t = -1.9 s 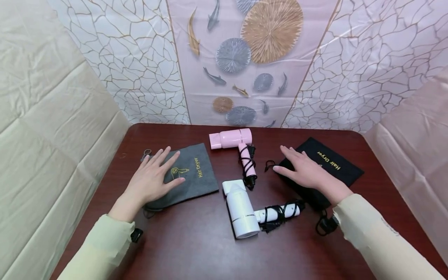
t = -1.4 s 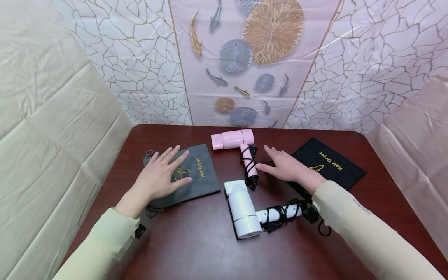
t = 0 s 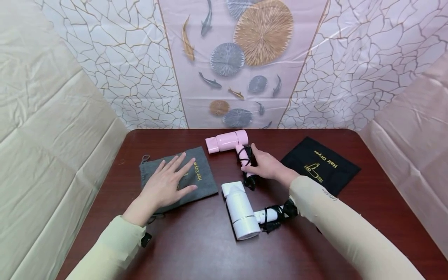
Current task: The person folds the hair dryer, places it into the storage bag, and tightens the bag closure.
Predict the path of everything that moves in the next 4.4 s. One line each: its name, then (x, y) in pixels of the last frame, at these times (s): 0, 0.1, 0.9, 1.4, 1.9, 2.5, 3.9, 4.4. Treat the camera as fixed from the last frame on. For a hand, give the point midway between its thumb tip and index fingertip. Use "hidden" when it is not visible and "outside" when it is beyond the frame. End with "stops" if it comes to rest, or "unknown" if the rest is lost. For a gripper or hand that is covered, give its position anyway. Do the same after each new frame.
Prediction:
pink hair dryer: (235, 146) (236, 146) (235, 148) (234, 150) (230, 153) (229, 153) (230, 155) (232, 156)
right hand: (252, 154) (253, 154) (261, 152) (261, 152) (257, 149) (254, 147) (265, 153) (273, 159)

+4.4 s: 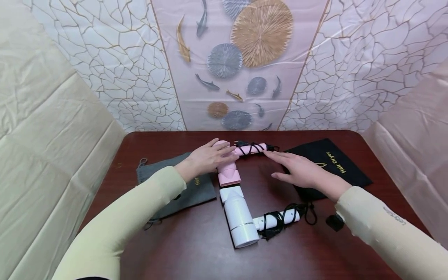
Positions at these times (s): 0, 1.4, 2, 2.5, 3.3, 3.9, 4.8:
left hand: (232, 161) (237, 169) (238, 166) (237, 166) (235, 171) (233, 170) (236, 160)
right hand: (273, 163) (275, 165) (274, 165) (269, 157) (246, 136) (238, 136) (242, 129)

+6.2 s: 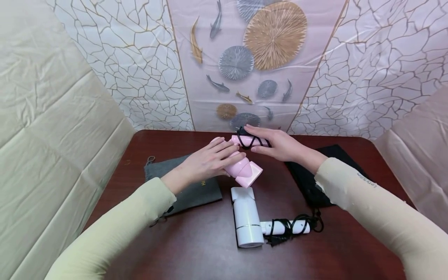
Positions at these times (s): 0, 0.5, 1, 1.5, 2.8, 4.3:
pink hair dryer: (239, 158) (239, 164) (239, 167) (239, 164) (235, 156) (250, 160)
left hand: (239, 164) (239, 171) (239, 174) (239, 170) (235, 162) (251, 163)
right hand: (253, 139) (254, 147) (254, 151) (250, 151) (252, 146) (267, 157)

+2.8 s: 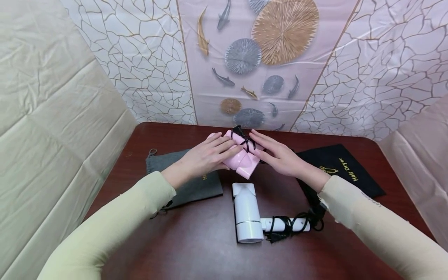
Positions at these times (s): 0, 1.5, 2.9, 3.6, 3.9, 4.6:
pink hair dryer: (239, 152) (253, 157) (247, 158) (242, 157) stops
left hand: (239, 158) (255, 160) (232, 158) (196, 173) (180, 175) (155, 185)
right hand: (257, 143) (271, 155) (261, 160) (248, 160) stops

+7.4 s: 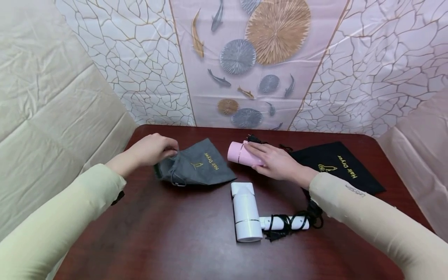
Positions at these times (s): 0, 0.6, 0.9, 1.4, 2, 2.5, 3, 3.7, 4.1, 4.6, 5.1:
pink hair dryer: (247, 155) (247, 154) (249, 154) (244, 160) (226, 178) (226, 173) (228, 168) (229, 164) (229, 160) stops
gray drawstring storage bag: (194, 166) (179, 166) (188, 166) (194, 161) (195, 163) (193, 165) (193, 168) (193, 170) (196, 168) stops
left hand: (182, 155) (178, 155) (194, 155) (207, 148) (215, 147) (214, 152) (215, 154) (219, 149) (220, 146) stops
right hand: (253, 156) (254, 155) (256, 156) (251, 162) (232, 181) (231, 174) (232, 171) (227, 171) (228, 167) stops

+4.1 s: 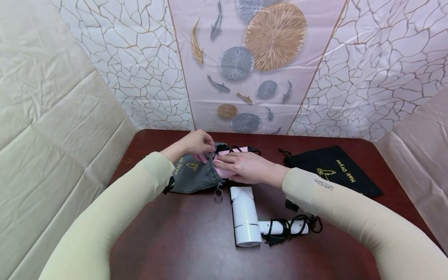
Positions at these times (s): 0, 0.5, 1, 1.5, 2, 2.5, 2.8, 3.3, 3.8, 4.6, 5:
right hand: (227, 170) (226, 170) (227, 170) (237, 170) (234, 170) (232, 167) (228, 167) (225, 164) (225, 170) (233, 165) (231, 166)

